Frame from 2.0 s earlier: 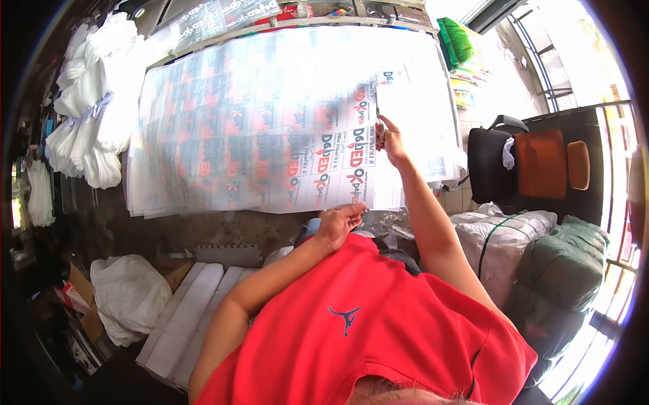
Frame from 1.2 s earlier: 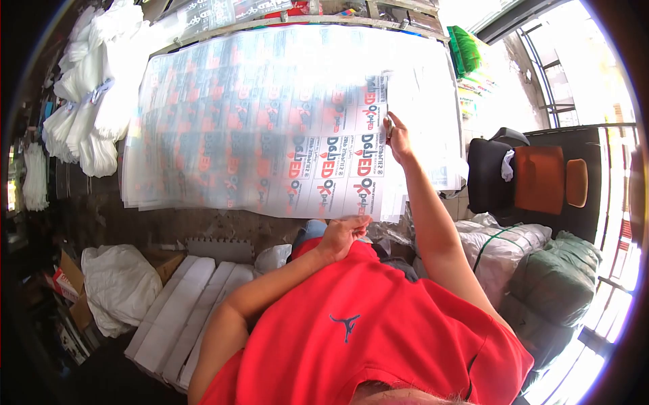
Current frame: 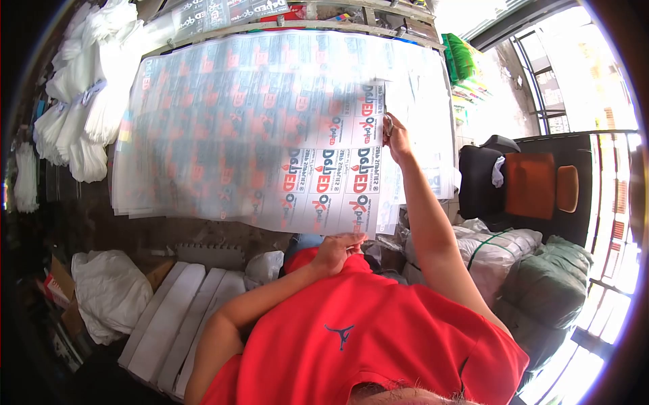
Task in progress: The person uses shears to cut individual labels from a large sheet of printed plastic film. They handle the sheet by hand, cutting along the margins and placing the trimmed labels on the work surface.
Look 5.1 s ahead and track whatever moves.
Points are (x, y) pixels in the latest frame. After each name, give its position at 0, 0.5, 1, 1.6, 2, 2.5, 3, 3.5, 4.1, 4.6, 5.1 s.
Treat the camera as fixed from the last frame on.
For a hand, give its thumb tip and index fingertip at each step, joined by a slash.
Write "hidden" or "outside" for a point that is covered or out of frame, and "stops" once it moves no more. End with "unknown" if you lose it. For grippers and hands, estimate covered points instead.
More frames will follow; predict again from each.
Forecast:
metal shears: (385, 116) (385, 105) (435, 142) (409, 267) (381, 252) (372, 244) (369, 240) (368, 240) (367, 229) (367, 214) (363, 209)
large printed plastic film sheet: (259, 150) (262, 146) (273, 141) (313, 144) (287, 159) (276, 155) (274, 160) (271, 159) (266, 159) (261, 161) (256, 158)
left hand: (359, 233)/(362, 233) (358, 233)/(362, 236) (337, 215)/(338, 219) (348, 193)/(348, 194) (350, 194)/(347, 196) (350, 198)/(349, 200) (354, 202)/(354, 201) (354, 202)/(354, 201) (355, 204)/(351, 204) (355, 208)/(353, 211) (340, 205)/(341, 209)
right hand: (385, 115)/(378, 111) (387, 110)/(382, 99) (437, 164)/(436, 142) (413, 281)/(410, 256) (382, 265)/(384, 245) (374, 255)/(374, 235) (365, 255)/(362, 244) (365, 254)/(362, 243) (365, 241)/(367, 226) (365, 226)/(368, 210) (362, 221)/(365, 205)

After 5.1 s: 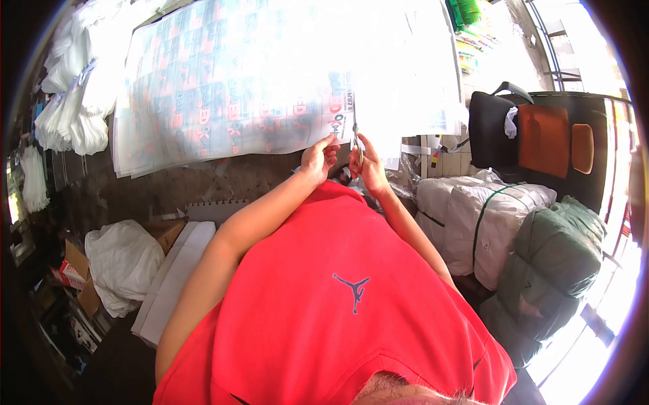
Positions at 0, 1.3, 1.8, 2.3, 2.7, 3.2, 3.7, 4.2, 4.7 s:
metal shears: (356, 135) (358, 121) (359, 114) (359, 101) (361, 73) (359, 64) (359, 65) (366, 66) (365, 62)
right hand: (354, 146)/(359, 133) (356, 124)/(359, 115) (356, 119)/(361, 109) (358, 104)/(361, 96) (360, 71)/(360, 66) (361, 64)/(357, 60) (357, 78)/(358, 61) (365, 64)/(368, 61) (365, 63)/(365, 59)

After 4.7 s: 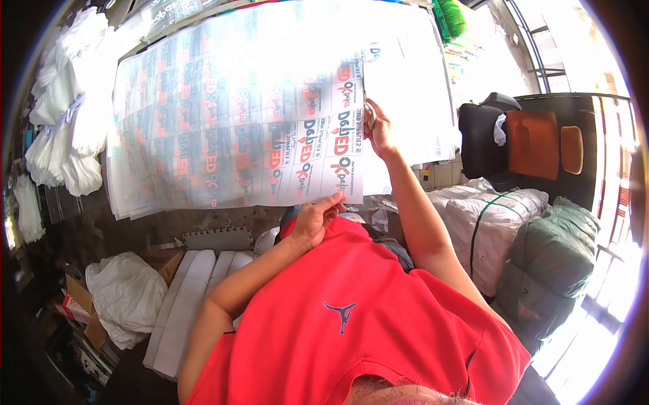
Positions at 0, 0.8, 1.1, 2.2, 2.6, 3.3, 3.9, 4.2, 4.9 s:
metal shears: (365, 101) (365, 90) (364, 91) (366, 78) (367, 76) (399, 29) (407, 237) (384, 217) (371, 209)
large printed plastic film sheet: (245, 133) (240, 134) (238, 135) (235, 135) (235, 133) (249, 130) (259, 136) (274, 136) (274, 142)
left hand: (338, 193)/(339, 193) (335, 195)/(337, 195) (335, 196)/(336, 196) (332, 200)/(335, 199) (333, 199)/(337, 200) (345, 183)/(348, 187) (347, 172)/(346, 173) (347, 171)/(343, 171) (353, 174)/(354, 174)
right hand: (366, 105)/(364, 97) (370, 100)/(366, 90) (367, 98)/(361, 88) (369, 80)/(362, 78) (369, 84)/(364, 74) (411, 45)/(404, 27) (422, 251)/(408, 233) (390, 229)/(382, 212) (372, 222)/(371, 204)

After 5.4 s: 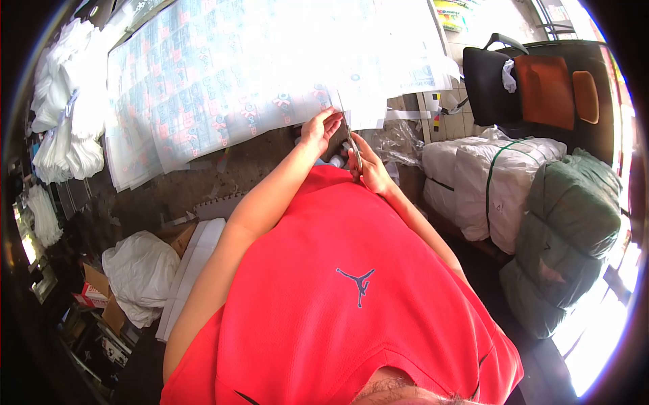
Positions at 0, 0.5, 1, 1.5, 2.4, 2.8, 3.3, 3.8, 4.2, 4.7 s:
metal shears: (350, 138) (349, 135) (344, 125) (342, 107) (340, 96) (339, 90) (337, 77) (331, 48) (329, 39) (327, 31)
large printed plastic film sheet: (246, 83) (243, 83) (240, 86) (240, 88) (236, 89) (236, 88) (233, 87) (229, 81) stops
left hand: (330, 107)/(333, 107) (330, 107)/(332, 108) (331, 112)/(331, 114) (330, 117)/(334, 118) (330, 119)/(330, 122) (331, 120)/(331, 123) (330, 122)/(333, 125) (324, 122)/(326, 125) (323, 127)/(325, 131) (321, 131)/(325, 135)
right hand: (352, 149)/(352, 135) (349, 146)/(351, 127) (346, 137)/(347, 117) (342, 115)/(344, 103) (340, 103)/(340, 91) (335, 92)/(340, 81) (332, 78)/(336, 69) (328, 47)/(330, 43) (326, 38)/(327, 35) (324, 31)/(325, 27)

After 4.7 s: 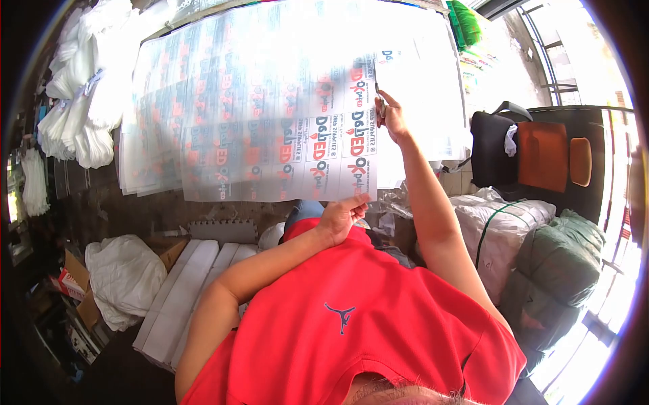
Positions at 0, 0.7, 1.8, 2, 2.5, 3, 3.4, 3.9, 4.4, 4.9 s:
metal shears: (377, 95) (375, 82) (434, 103) (431, 172) (386, 218) (379, 205) (370, 203) (369, 203) (368, 198) (366, 192)
large printed plastic film sheet: (279, 126) (276, 119) (284, 119) (284, 116) (300, 124) (294, 136) (293, 135) (292, 137) (287, 135) (283, 135)
left hand: (363, 194)/(365, 198) (360, 194)/(363, 200) (323, 179)/(327, 183) (327, 169)/(328, 170) (345, 162)/(344, 163) (348, 172)/(347, 174) (355, 172)/(355, 173) (355, 173)/(355, 173) (355, 176)/(353, 177) (350, 177)/(349, 180)
right hand: (377, 96)/(375, 90) (376, 81)/(374, 77) (442, 126)/(439, 104) (440, 198)/(436, 175) (395, 235)/(387, 220) (381, 217)/(377, 202) (373, 218)/(372, 202) (370, 222)/(372, 203) (370, 213)/(370, 192) (364, 201)/(366, 183)

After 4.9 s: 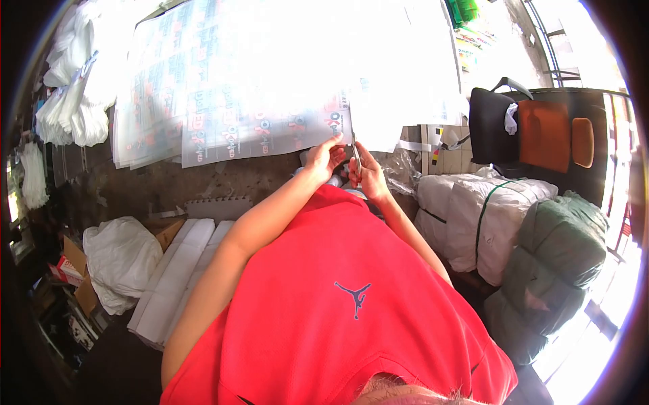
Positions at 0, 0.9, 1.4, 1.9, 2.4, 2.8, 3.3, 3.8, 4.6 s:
metal shears: (355, 148) (352, 136) (350, 131) (349, 125) (347, 118) (347, 107) (346, 80) (344, 64) (341, 53)
large printed plastic film sheet: (269, 93) (265, 93) (263, 95) (263, 94) (261, 95) (260, 95) (260, 90) (258, 89) (256, 84)
left hand: (338, 134)/(338, 137) (327, 140)/(328, 142) (326, 143)/(326, 144) (324, 142)/(325, 145) (322, 142)/(323, 145) (323, 142)/(324, 145) (321, 144)/(323, 145) stops
right hand: (352, 157)/(355, 141) (348, 142)/(353, 128) (348, 137)/(352, 125) (346, 130)/(350, 120) (345, 121)/(350, 112) (345, 109)/(350, 102) (343, 80)/(347, 72) (341, 64)/(342, 61) (338, 54)/(341, 50)

